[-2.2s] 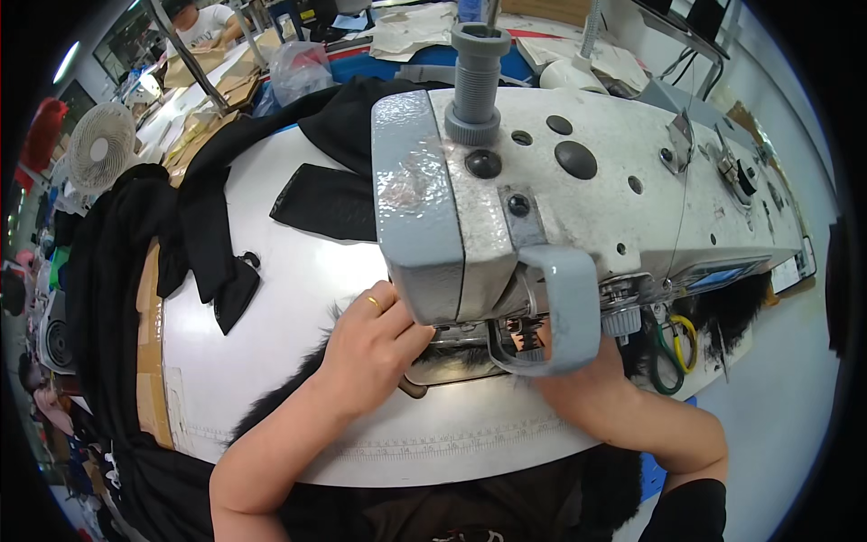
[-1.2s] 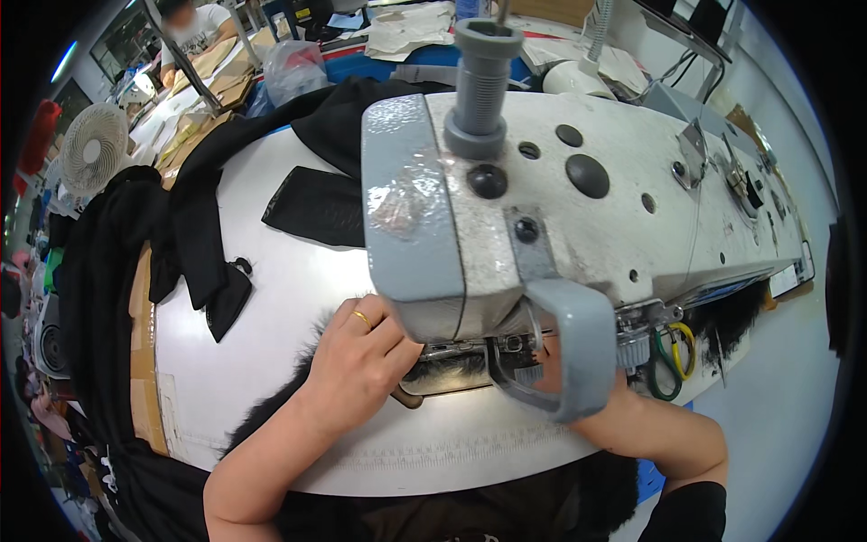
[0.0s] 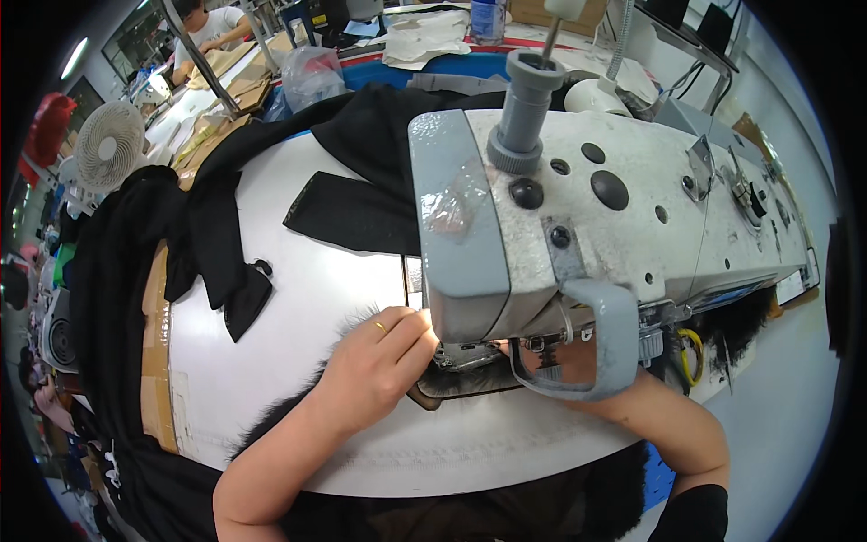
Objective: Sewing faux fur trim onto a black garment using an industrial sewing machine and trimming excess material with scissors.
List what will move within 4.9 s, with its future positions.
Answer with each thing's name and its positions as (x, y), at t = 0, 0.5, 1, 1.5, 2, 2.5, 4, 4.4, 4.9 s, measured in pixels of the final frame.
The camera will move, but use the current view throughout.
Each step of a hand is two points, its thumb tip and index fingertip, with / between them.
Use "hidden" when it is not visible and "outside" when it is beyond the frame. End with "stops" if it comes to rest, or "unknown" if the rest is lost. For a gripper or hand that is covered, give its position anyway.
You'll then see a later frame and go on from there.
left hand: (415, 365)/(427, 344) (401, 372)/(411, 360) (398, 374)/(406, 355) (410, 385)/(424, 362) (406, 380)/(432, 358) (417, 372)/(422, 364) (412, 377)/(428, 365) (420, 365)/(438, 354) (412, 369)/(427, 355)
right hand: (532, 360)/(524, 355) (508, 366)/(507, 368) (506, 380)/(513, 364) (558, 393)/(525, 374) (525, 382)/(524, 379) (529, 383)/(531, 346) (528, 374)/(523, 361) (528, 374)/(521, 347) (522, 393)/(516, 371)

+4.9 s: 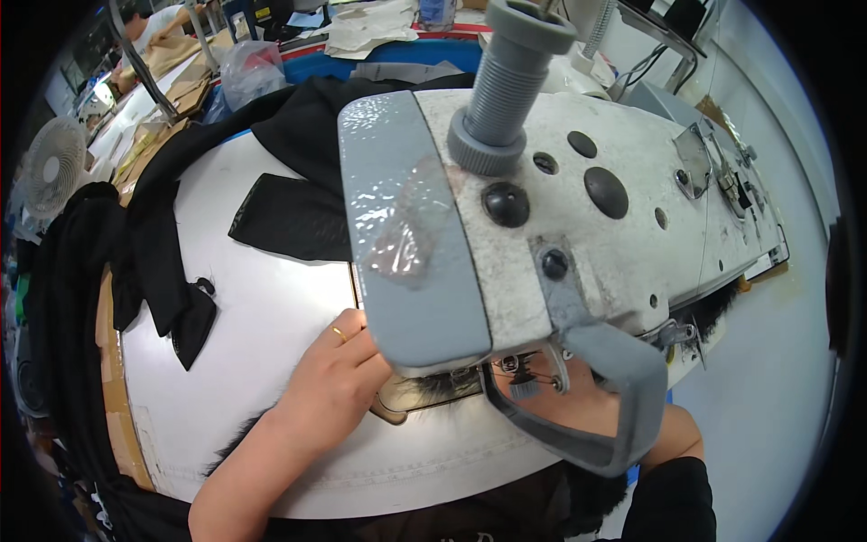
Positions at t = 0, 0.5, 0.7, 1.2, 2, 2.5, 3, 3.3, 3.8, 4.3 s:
green and yellow handled scissors: (661, 348) (661, 348) (661, 348) (661, 348) (661, 348) (661, 348) (661, 348) (661, 348) (661, 348) (668, 329)
black faux fur strip: (433, 388) (438, 381) (438, 378) (444, 380) (412, 394) (432, 399) (427, 405) (429, 397) (445, 380) (493, 357)
left hand: (373, 380)/(387, 364) (395, 366)/(383, 356) (384, 371)/(395, 361) (396, 378)/(415, 354) (387, 385)/(401, 369) (383, 379)/(391, 380) (387, 385)/(393, 376) (378, 375)/(389, 361) (389, 374)/(420, 351) (375, 350)/(376, 339)
right hand: (492, 391)/(482, 369) (503, 388)/(488, 363) (507, 374)/(492, 353) (493, 371)/(491, 346) (502, 364)/(499, 347) (496, 367)/(491, 345) (501, 365)/(493, 344) (498, 367)/(490, 343) (517, 364)/(487, 338) (638, 364)/(655, 324)

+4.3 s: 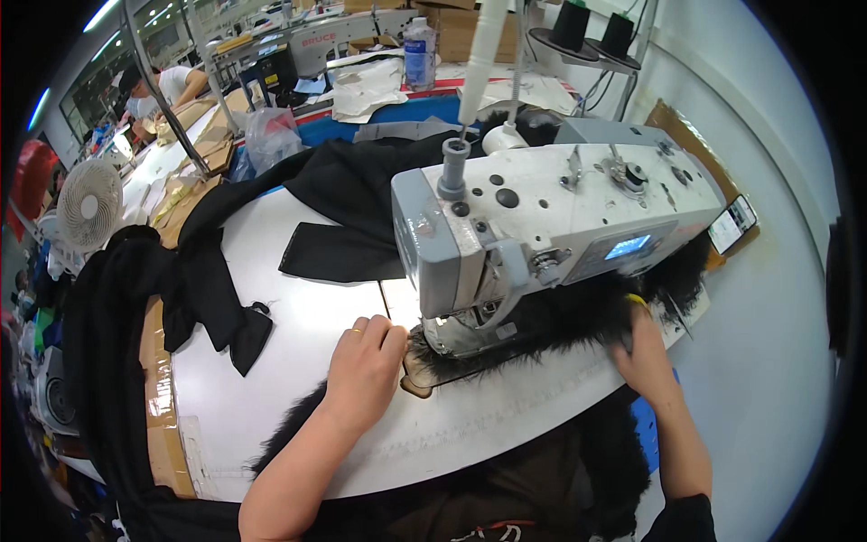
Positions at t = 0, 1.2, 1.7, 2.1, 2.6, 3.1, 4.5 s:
green and yellow handled scissors: (637, 304) (555, 450) (453, 399) (448, 395) (454, 409) (625, 365) (624, 324)
black faux fur strip: (494, 350) (502, 345) (506, 343) (502, 340) (507, 333) (546, 333) (546, 333)
left hand: (400, 350)/(400, 339) (395, 343)/(389, 337) (393, 343)/(387, 340) (389, 343)/(383, 336) (380, 341)/(371, 336) (382, 372)/(369, 369) (551, 479)/(554, 457)
right hand: (621, 340)/(627, 303) (551, 471)/(547, 436) (443, 387)/(433, 403) (436, 388)/(437, 406) (449, 418)/(452, 429) (628, 375)/(635, 344) (701, 218)/(701, 210)

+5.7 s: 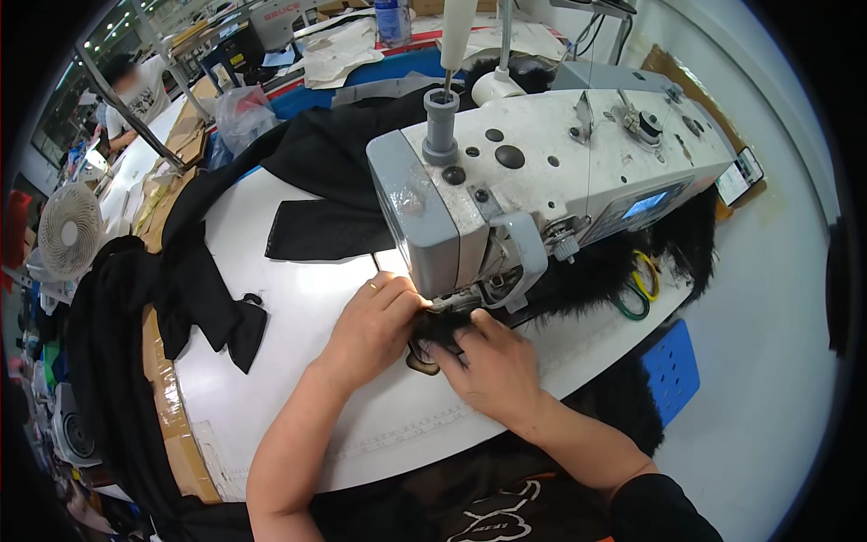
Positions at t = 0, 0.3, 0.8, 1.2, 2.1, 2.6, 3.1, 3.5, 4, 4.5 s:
black faux fur strip: (545, 298) (547, 298) (559, 293) (571, 294) (586, 280) (585, 282) (588, 279) (588, 280) (585, 278) (580, 279)
left hand: (412, 319)/(419, 310) (407, 317)/(419, 303) (403, 321)/(415, 304) (402, 330)/(428, 305) (406, 337)/(427, 315) (425, 340)/(426, 329) (414, 344)/(427, 323) (415, 347)/(428, 324) (414, 339)/(423, 320) (411, 334)/(421, 315)
right hand: (439, 349)/(453, 335) (429, 339)/(450, 343) (458, 333)/(459, 332) (485, 331)/(470, 310) (470, 332)/(461, 321) (466, 328)/(462, 320) (465, 319)/(458, 310) (479, 334)/(473, 321) (482, 335)/(490, 330) (478, 328)/(479, 325)

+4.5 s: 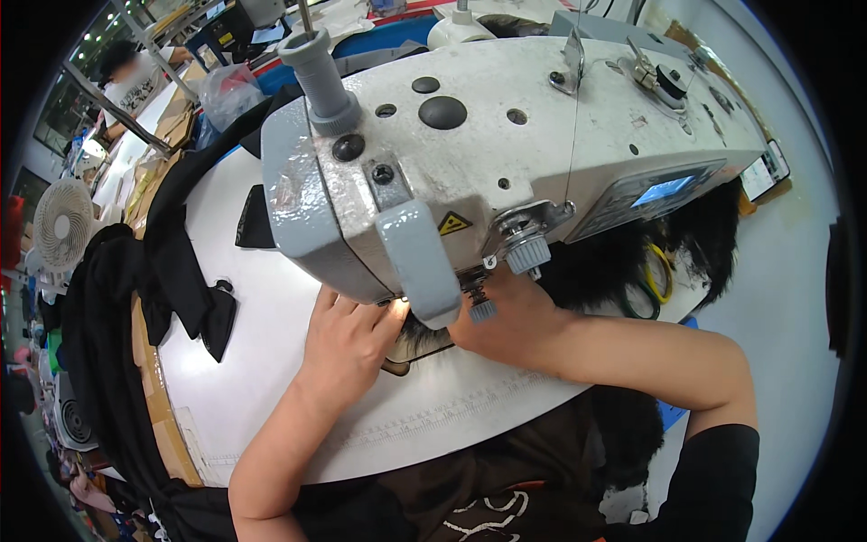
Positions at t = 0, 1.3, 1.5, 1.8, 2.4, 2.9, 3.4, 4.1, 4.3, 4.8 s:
black garment: (253, 138) (253, 138) (260, 142) (259, 144) (256, 139) (263, 138) (279, 181) (289, 197) (290, 198) (276, 199)
black faux fur strip: (580, 274) (572, 271) (564, 274) (556, 287) (558, 289) (558, 270) (480, 320) (465, 318) (461, 308) (476, 326)
left hand: (386, 325)/(397, 305) (390, 322)/(395, 305) (404, 356)/(407, 321) (408, 369)/(410, 334) (410, 361)/(406, 337) (393, 301)/(384, 303) (400, 334)/(417, 313) (403, 324)/(412, 311) (403, 323)/(422, 289) (385, 340)/(393, 333)
right hand: (463, 321)/(464, 318) (464, 313)/(469, 310) (468, 335)/(442, 307) (478, 352)/(439, 323) (459, 360)/(431, 329) (478, 360)/(459, 308) (461, 327)/(462, 323) (457, 306)/(451, 293) (463, 290)/(461, 271) (465, 381)/(435, 368)

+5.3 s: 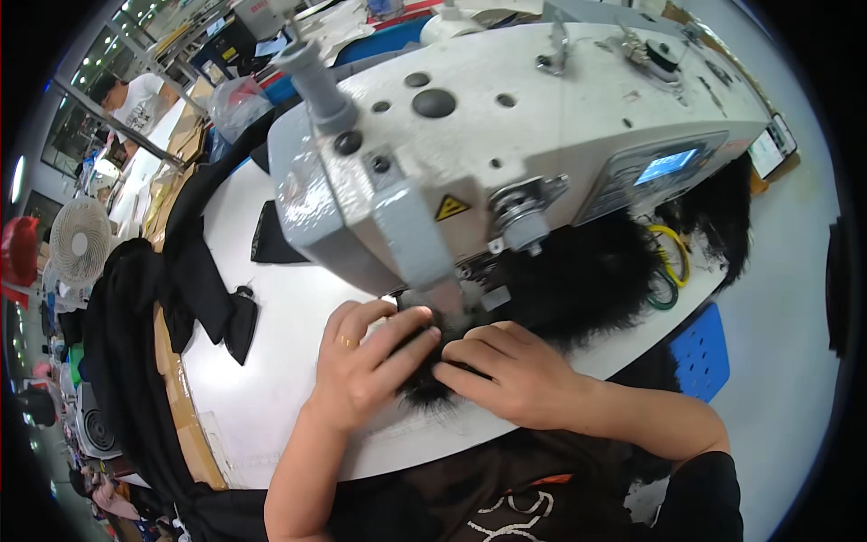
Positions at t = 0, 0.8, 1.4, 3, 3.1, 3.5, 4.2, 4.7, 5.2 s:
black garment: (271, 203) (282, 191) (195, 276) (172, 298) (187, 283) (168, 319) stops
black faux fur strip: (535, 301) (349, 237) (298, 293) hidden hidden hidden hidden hidden hidden
black faux fur strip: (721, 214) (721, 214) (721, 214) (721, 214) (721, 214) (713, 163) (743, 152) (639, 296) (440, 316)
left hand: (412, 350)/(420, 333) (232, 254)/(237, 250) (272, 354)/(255, 335) (80, 321)/(64, 324) (121, 314)/(97, 301) (211, 412)/(199, 384) (413, 436)/(421, 411) (562, 384)/(561, 340) (207, 445)/(210, 449)
right hand: (474, 388)/(447, 367) (527, 236)/(517, 224) (521, 235)/(525, 230) (581, 350)/(579, 333) (698, 247)/(699, 238) (738, 174)/(736, 182) (773, 131)/(762, 133) (542, 526)/(537, 497) (498, 513)/(487, 499)

